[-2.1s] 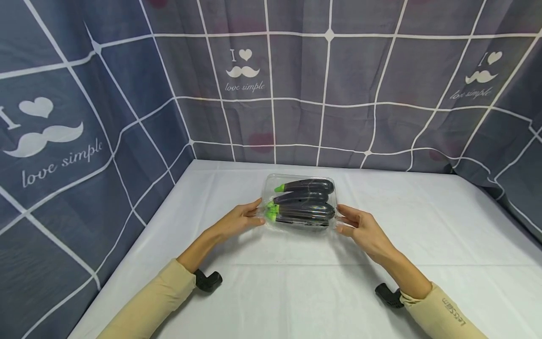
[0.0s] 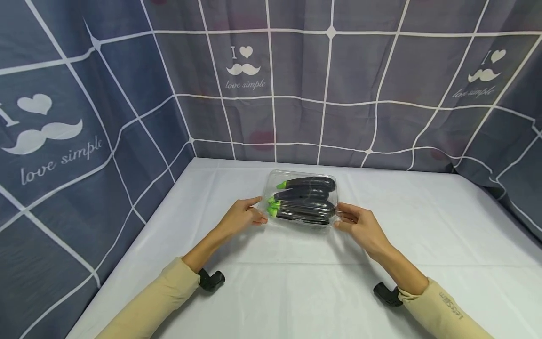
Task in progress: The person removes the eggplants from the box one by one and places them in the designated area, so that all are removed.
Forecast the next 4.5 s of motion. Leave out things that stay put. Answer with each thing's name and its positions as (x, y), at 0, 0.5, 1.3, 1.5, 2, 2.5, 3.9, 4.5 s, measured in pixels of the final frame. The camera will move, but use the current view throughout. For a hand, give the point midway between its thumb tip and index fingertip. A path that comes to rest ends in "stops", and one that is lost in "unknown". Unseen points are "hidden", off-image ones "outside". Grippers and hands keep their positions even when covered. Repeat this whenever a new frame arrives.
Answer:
right hand: (336, 214) (335, 214) (337, 209) (335, 210) (335, 212) (335, 210) (310, 167) (307, 174)

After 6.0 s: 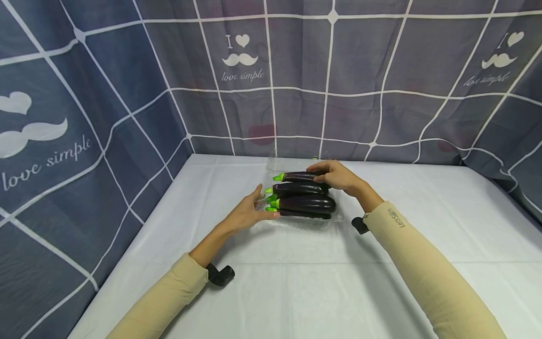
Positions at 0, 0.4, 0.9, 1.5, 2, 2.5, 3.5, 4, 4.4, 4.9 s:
dark purple eggplant with green stem: (304, 177) (304, 175) (309, 169) (319, 171) (332, 170) (344, 172) (357, 193) (355, 202) stops
right hand: (309, 175) (310, 174) (313, 166) (319, 169) (331, 170) (341, 171) (354, 188) (351, 199) (349, 202) (350, 203)

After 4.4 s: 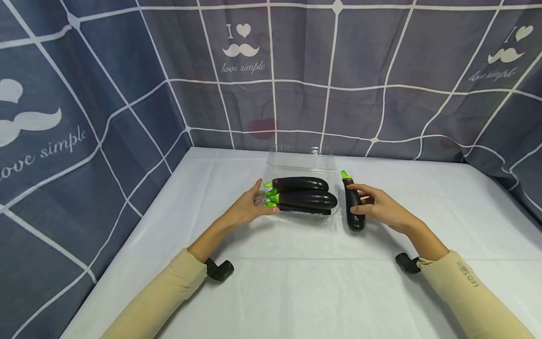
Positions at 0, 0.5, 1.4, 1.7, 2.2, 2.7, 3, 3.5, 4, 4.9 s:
dark purple eggplant with green stem: (353, 202) (355, 202) (350, 206) (349, 207) stops
right hand: (350, 199) (351, 200) (351, 199) (349, 203) (352, 200) (348, 205) (349, 208) (347, 208) (353, 207) (359, 192)

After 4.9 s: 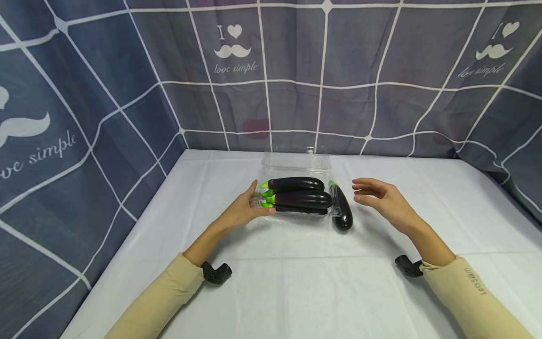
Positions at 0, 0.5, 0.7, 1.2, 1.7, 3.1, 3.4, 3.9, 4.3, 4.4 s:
right hand: (354, 190) (347, 187) (344, 187) (335, 182) (320, 173) (292, 177) (294, 179) (296, 180) (300, 178) (300, 177)

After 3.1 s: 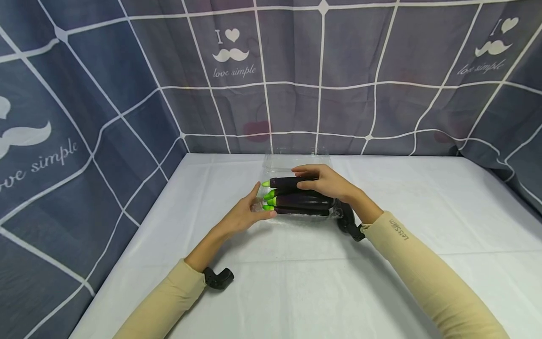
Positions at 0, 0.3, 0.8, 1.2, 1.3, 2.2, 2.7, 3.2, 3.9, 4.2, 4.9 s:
dark purple eggplant with green stem: (295, 183) (295, 182) (295, 180) (297, 176) (298, 175) (311, 174) (321, 171) (333, 174) (342, 179) (346, 184) (357, 195)
right hand: (292, 178) (294, 181) (296, 182) (300, 179) (301, 178) (314, 176) (322, 173) (327, 175) (339, 181) (342, 185) (357, 193)

